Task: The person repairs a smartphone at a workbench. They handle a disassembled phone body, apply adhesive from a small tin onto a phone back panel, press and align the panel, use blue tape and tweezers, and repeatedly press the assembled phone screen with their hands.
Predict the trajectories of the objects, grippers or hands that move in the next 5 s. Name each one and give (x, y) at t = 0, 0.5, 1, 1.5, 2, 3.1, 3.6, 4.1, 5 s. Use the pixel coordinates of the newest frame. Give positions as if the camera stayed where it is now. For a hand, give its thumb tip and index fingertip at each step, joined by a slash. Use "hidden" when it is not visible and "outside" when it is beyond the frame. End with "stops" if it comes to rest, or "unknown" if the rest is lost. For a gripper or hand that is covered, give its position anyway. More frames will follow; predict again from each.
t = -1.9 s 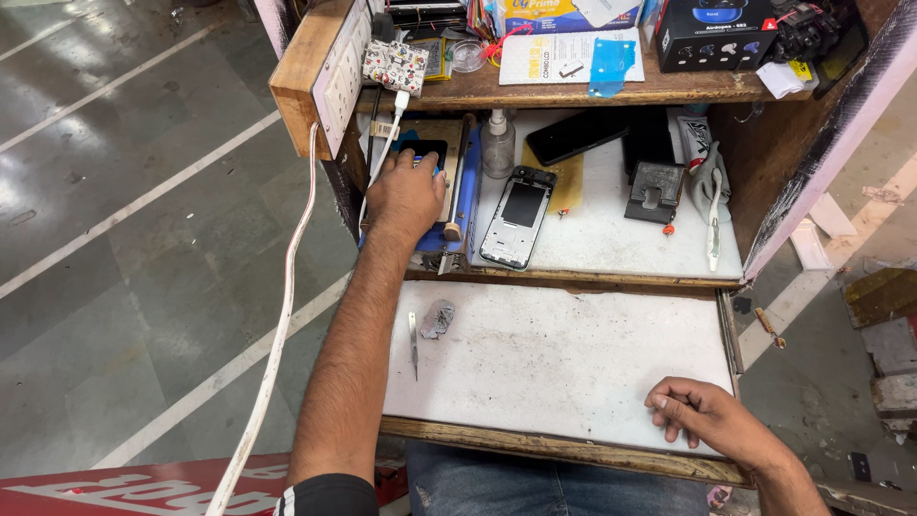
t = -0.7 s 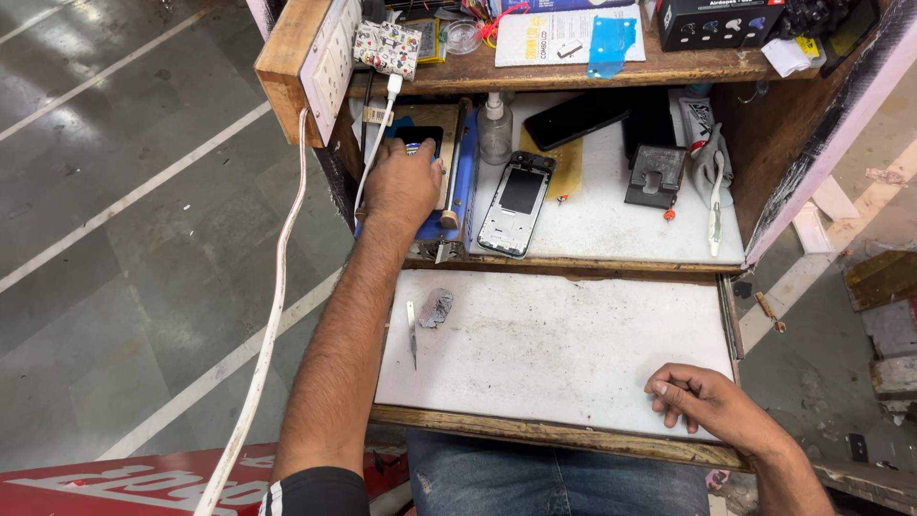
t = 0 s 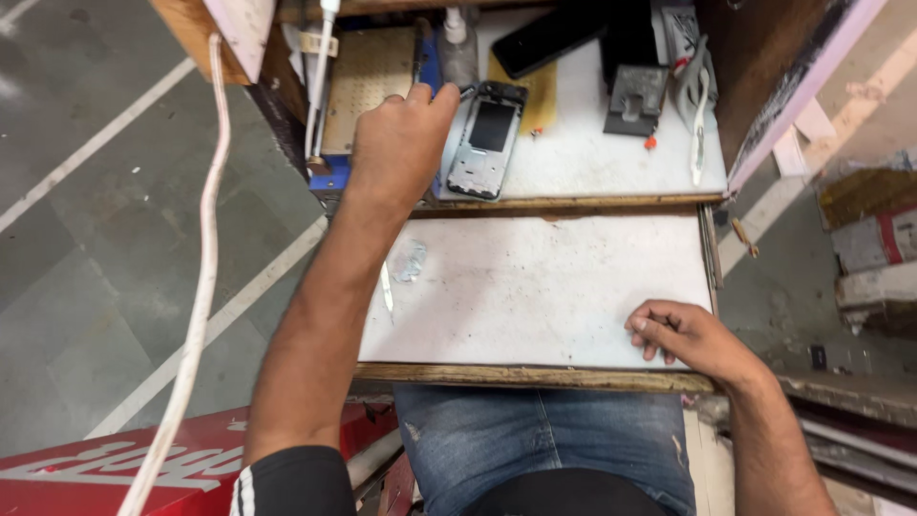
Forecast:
cracked black phone screen: (466, 194) (567, 328) (588, 322) (580, 331) stops
small round blue tin with yellow label: (449, 184) (534, 301) (509, 329) (469, 331) (467, 322) (450, 311) stops
thin blue plastic card: (477, 157) (636, 292) (560, 253) (524, 283) stops
left hand: (435, 121)/(446, 105) (562, 311)/(571, 285) (530, 324)/(534, 315) (488, 321)/(489, 316) (486, 310)/(485, 303) (548, 361)/(543, 290) (553, 364)/(547, 291) (552, 359)/(546, 292) (538, 354)/(532, 280)
right hand: (638, 326)/(630, 333) (665, 306)/(611, 271) (597, 303)/(582, 286) (617, 300)/(616, 302) (614, 291)/(608, 277) (574, 299)/(595, 286) (571, 282)/(576, 298) (562, 294)/(581, 292) (626, 330)/(650, 302)

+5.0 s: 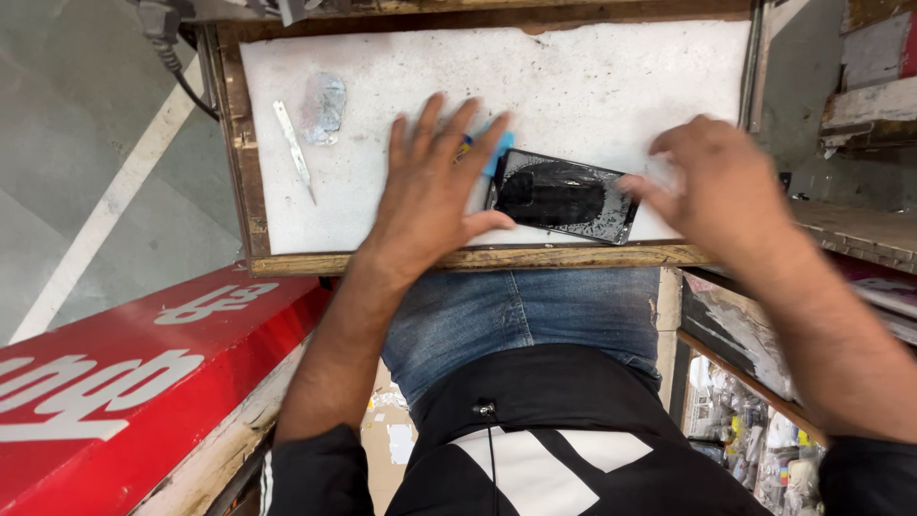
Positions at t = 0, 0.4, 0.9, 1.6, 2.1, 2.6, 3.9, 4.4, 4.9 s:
cracked black phone screen: (565, 196) (546, 193) (538, 185) (564, 192) (564, 192) (564, 192) (564, 192) (564, 192) (532, 182)
small round blue tin with yellow label: (461, 151) (440, 189) (439, 235) (413, 227) (386, 218) (386, 218) (419, 184) (424, 207) (419, 229)
left hand: (510, 230)/(502, 131) (454, 208)/(453, 162) (463, 256)/(466, 223) (447, 239)/(432, 175) (534, 239)/(534, 146) (533, 236)/(530, 144) (442, 203)/(448, 173) (452, 220)/(461, 191) (455, 242)/(465, 208)
right hand: (620, 192)/(655, 152) (515, 240)/(549, 152) (509, 228)/(551, 153) (572, 168)/(588, 139) (593, 160)/(640, 168) (667, 190)/(702, 195) (838, 134)/(851, 144) (638, 174)/(664, 134) (505, 224)/(531, 141)

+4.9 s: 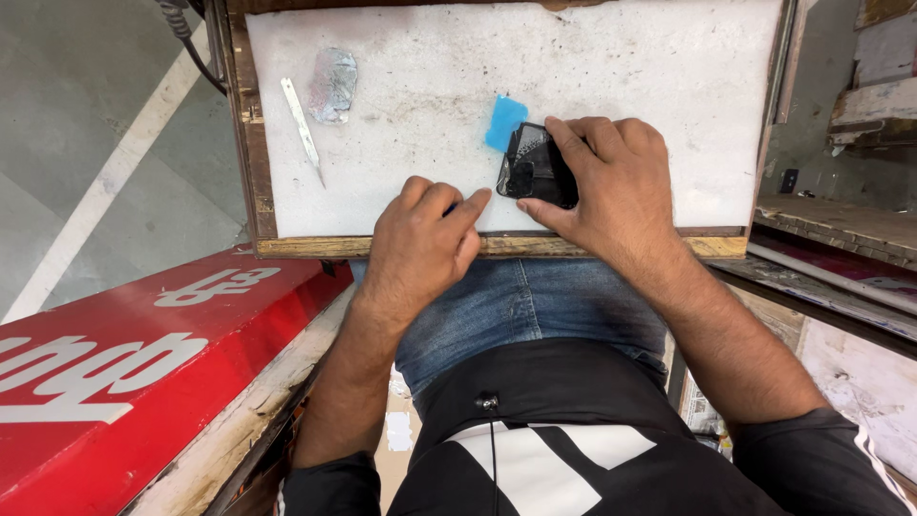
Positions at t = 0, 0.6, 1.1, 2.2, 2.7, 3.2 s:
cracked black phone screen: (556, 168) (554, 168) (554, 169) (557, 172) (568, 152) (579, 162)
small round blue tin with yellow label: (449, 211) hidden hidden hidden hidden (420, 163)
left hand: (473, 228)/(484, 194) (470, 266)/(478, 226) (463, 287)/(468, 252) (467, 333)/(478, 306) (422, 296)/(428, 273) (452, 179)/(444, 147)
right hand: (524, 211)/(556, 125) (524, 213)/(553, 125) (524, 213)/(552, 126) (527, 212)/(558, 126) (574, 163)/(594, 101) (657, 127)/(654, 108)

